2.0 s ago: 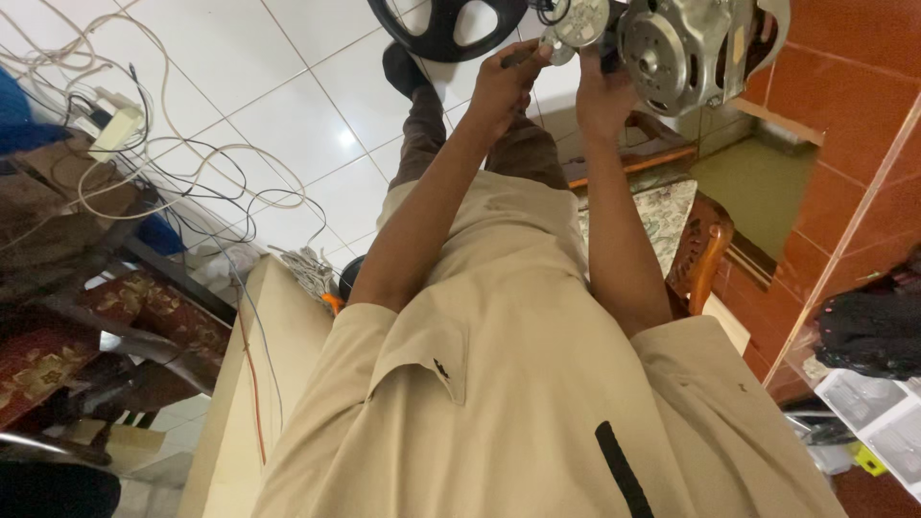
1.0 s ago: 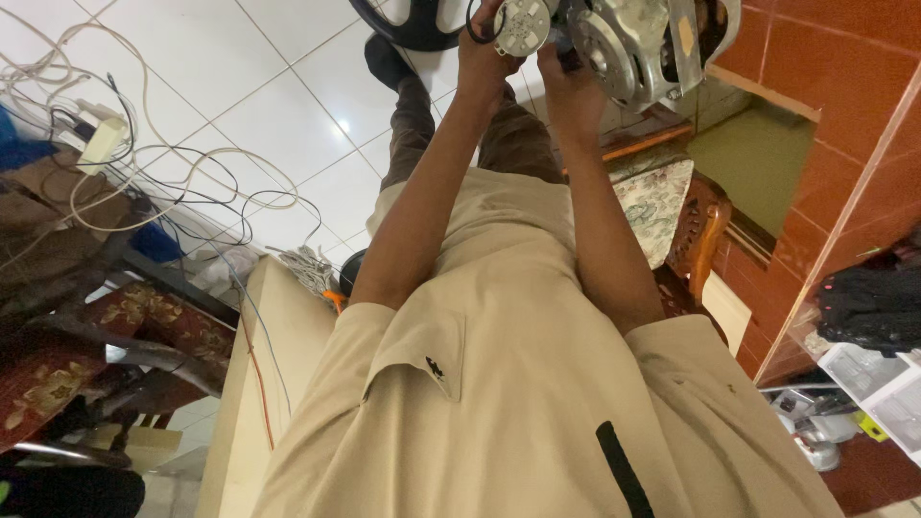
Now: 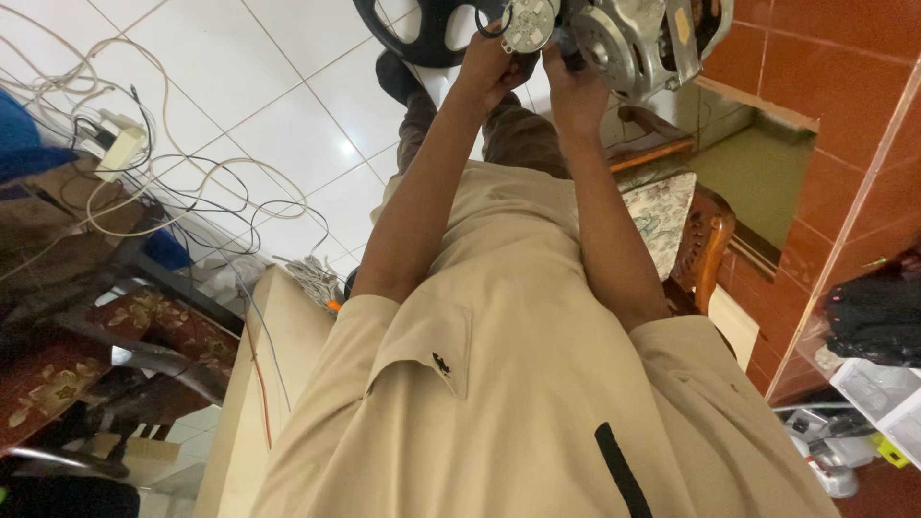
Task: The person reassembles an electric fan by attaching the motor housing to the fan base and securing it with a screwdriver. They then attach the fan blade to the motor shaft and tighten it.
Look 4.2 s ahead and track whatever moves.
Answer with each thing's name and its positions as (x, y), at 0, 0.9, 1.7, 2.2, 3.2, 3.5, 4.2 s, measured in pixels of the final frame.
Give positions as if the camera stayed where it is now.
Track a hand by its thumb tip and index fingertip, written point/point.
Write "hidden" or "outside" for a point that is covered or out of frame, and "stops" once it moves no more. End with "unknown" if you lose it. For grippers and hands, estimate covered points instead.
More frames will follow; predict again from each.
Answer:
left hand: (521, 28)/(520, 34) (527, 45)/(527, 36) (533, 41)/(529, 33) (519, 41)/(518, 27) (511, 32)/(503, 45) (506, 37)/(500, 35) (515, 39)/(515, 38)
right hand: (547, 49)/(557, 50) (544, 47)/(550, 50) (541, 49)/(548, 59) (536, 46)/(549, 49) (528, 59)/(548, 44) stops

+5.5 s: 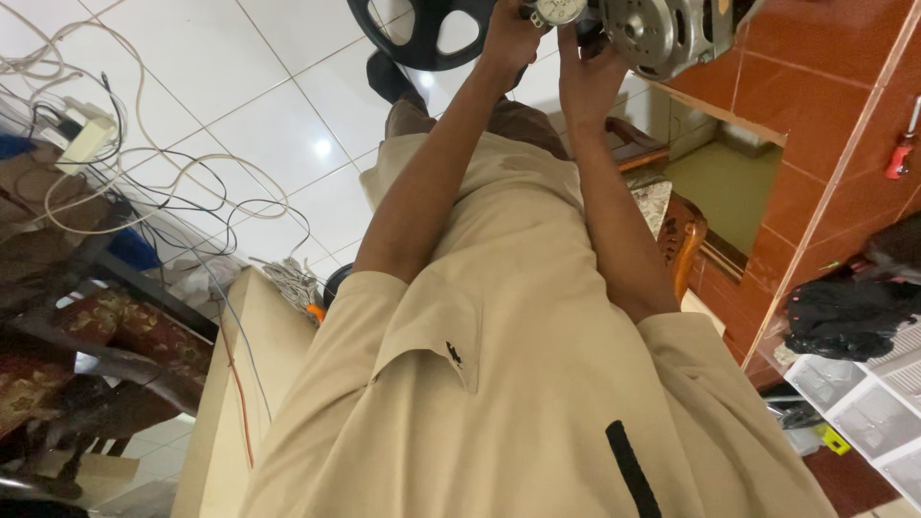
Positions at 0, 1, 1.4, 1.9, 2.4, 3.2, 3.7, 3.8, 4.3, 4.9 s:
standing fan with bare metal motor: (666, 32) (666, 40) (657, 46) (669, 60) (662, 53) (670, 48) stops
small round silver motor: (557, 9) (556, 13) (545, 19) (549, 27) (548, 22) (538, 29) (537, 43) (536, 41) (544, 36) (553, 40)
dark-handled screwdriver: hidden hidden hidden hidden (515, 35) (513, 57) (523, 65) (522, 63) (501, 28) (521, 52)
left hand: (552, 16)/(550, 14) (553, 18)/(555, 16) (550, 22)/(551, 13) (551, 29)/(553, 32) (541, 35)/(542, 32) (526, 33)/(527, 28) (539, 29)/(544, 32) (537, 26)/(540, 31) (534, 31)/(524, 34) (533, 53)/(538, 34)
right hand: (565, 21)/(583, 22) (568, 24)/(571, 36) (560, 32)/(563, 68) (567, 37)/(568, 58) (562, 41)/(570, 56) (579, 36)/(579, 51) (577, 53)/(588, 42) (581, 53)/(599, 38) (575, 51)/(582, 42) (558, 43)/(557, 61)

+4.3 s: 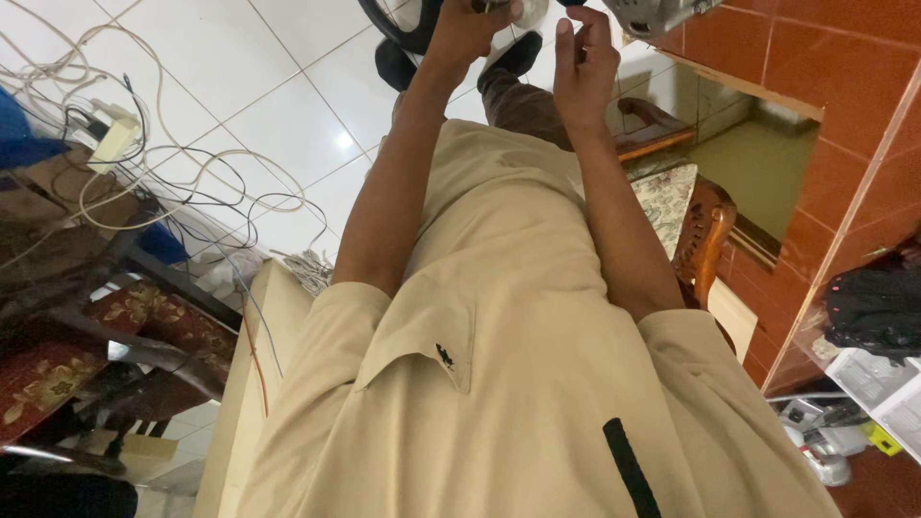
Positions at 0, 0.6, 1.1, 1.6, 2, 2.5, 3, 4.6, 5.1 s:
standing fan with bare metal motor: (659, 14) (659, 14) (659, 14) (653, 14) (649, 12) (643, 15) (643, 18) (634, 11) (412, 31)
dark-handled screwdriver: (484, 6) (504, 30) (528, 17) hidden hidden hidden hidden hidden hidden
left hand: (518, 7)/(509, 11) (516, 30)/(520, 10) (527, 25)/(523, 15) outside outside/(536, 8) outside/(526, 13) (527, 2)/(522, 16) outside/(519, 15) (526, 7)/(520, 17)
right hand: (562, 25)/(569, 14) (545, 18)/(546, 37) (565, 5)/(556, 33) (581, 1)/(573, 24) outside/(570, 18) outside/(566, 24) outside/(558, 26) outside/(567, 15) outside/(572, 25)

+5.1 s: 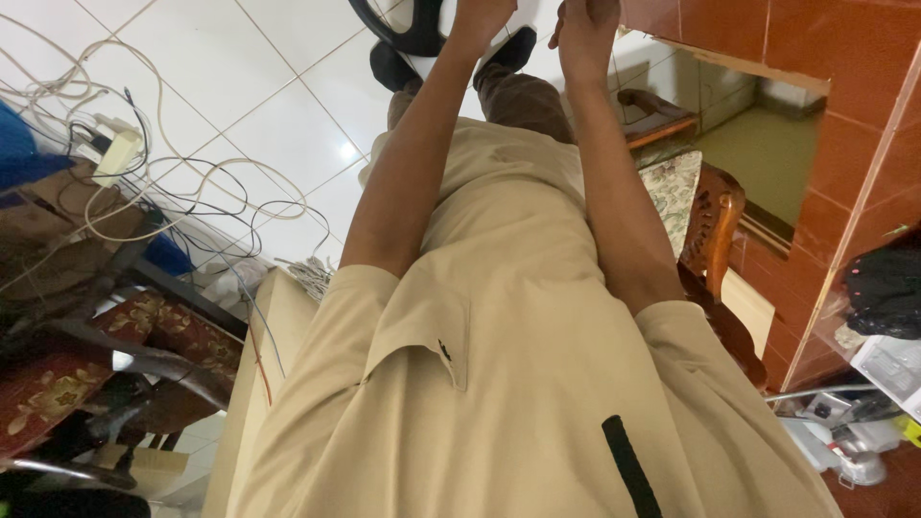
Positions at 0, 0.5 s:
standing fan with bare metal motor: (403, 23) (643, 4)

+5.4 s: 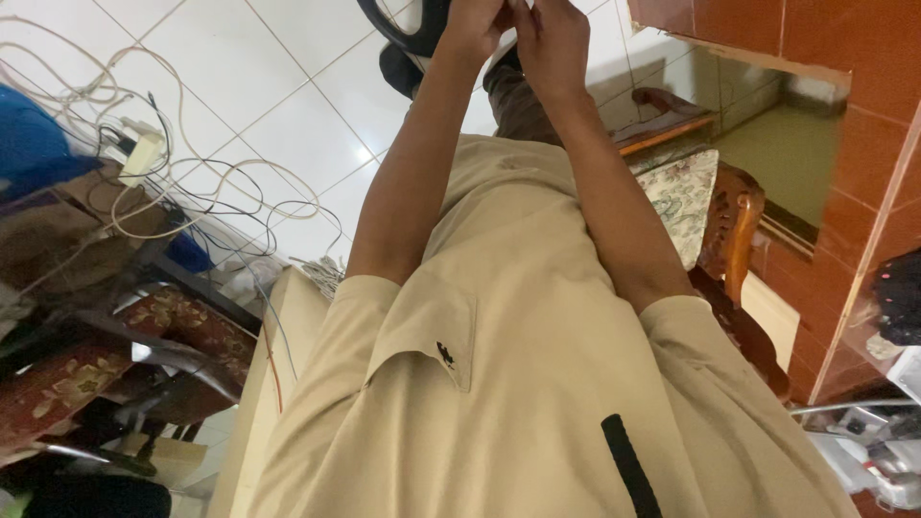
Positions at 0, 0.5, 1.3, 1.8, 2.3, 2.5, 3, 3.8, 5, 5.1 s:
standing fan with bare metal motor: (403, 20) (402, 8) outside outside outside outside outside outside (429, 1) (434, 0)
right hand: outside/(527, 9) outside/(530, 5) outside outside outside outside outside outside outside/(464, 11) outside/(462, 10)

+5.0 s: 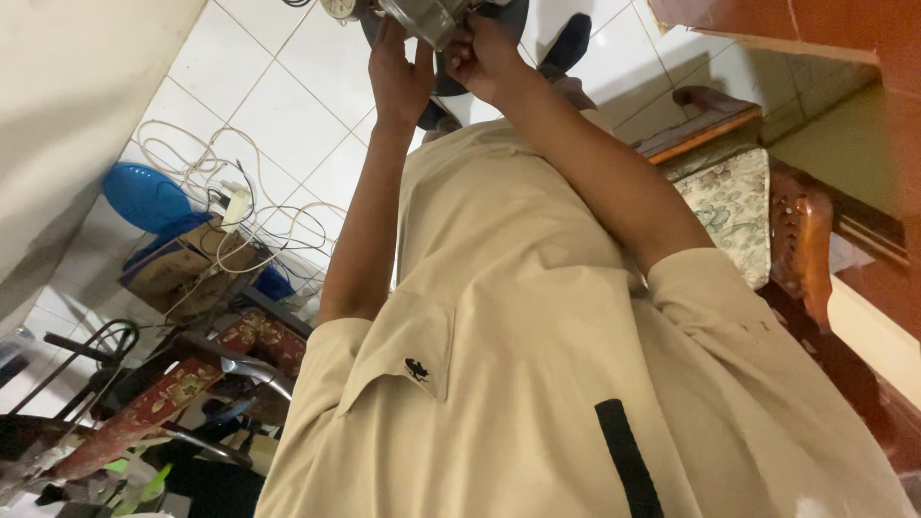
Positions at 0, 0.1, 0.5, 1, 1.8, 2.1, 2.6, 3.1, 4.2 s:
standing fan with bare metal motor: (427, 17) (432, 16) (453, 12) (436, 17) (461, 15) (463, 16) (461, 25) stops
left hand: (427, 35)/(420, 16) (429, 36)/(418, 15) (445, 29)/outside (445, 13)/(431, 2) outside outside outside outside (447, 1)/outside
right hand: (465, 12)/(463, 23) (462, 12)/(462, 23) (459, 18)/(449, 19) (469, 0)/(453, 27) outside outside outside outside outside/(477, 1)

